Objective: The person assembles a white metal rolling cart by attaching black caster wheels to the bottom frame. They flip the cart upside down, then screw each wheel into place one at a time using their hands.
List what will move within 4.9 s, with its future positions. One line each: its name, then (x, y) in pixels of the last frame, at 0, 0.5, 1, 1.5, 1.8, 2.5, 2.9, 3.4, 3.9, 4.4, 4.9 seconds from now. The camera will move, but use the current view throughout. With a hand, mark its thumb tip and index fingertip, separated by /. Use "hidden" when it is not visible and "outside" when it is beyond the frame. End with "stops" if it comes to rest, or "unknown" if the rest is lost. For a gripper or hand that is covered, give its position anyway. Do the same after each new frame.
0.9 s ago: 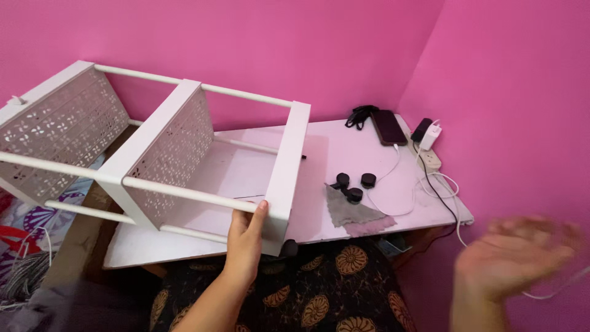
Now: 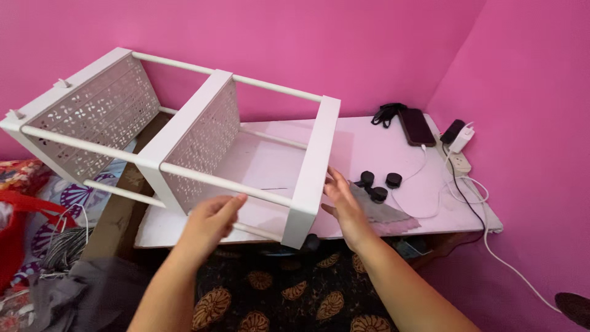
white three-tier cart: (196, 148) (194, 152) (194, 149) (196, 149) (193, 150) (190, 149) (185, 151) (199, 152) (195, 153) (185, 148) (183, 132)
black caster wheel: (311, 243) (311, 248) (311, 253) (307, 265) (307, 265) (309, 268) (343, 262) (348, 224) (356, 196) hidden hidden
left hand: (247, 201)/(240, 223) (295, 262)/(283, 232) (308, 251)/(286, 240) (306, 253)/(286, 240) (305, 250)/(286, 236) (306, 250)/(288, 235) (304, 255)/(286, 235) (287, 249)/(279, 245) (207, 205)/(225, 197) (192, 165)/(198, 186) (205, 201)/(206, 220)
right hand: (329, 187)/(328, 167) (306, 258)/(314, 233) (300, 265)/(298, 239) (299, 255)/(293, 263) (301, 253)/(294, 255) (303, 275)/(299, 252) (336, 251)/(333, 253) (341, 231)/(342, 219) (336, 192)/(344, 175) (295, 157)/(340, 130) (292, 169)/(335, 119)

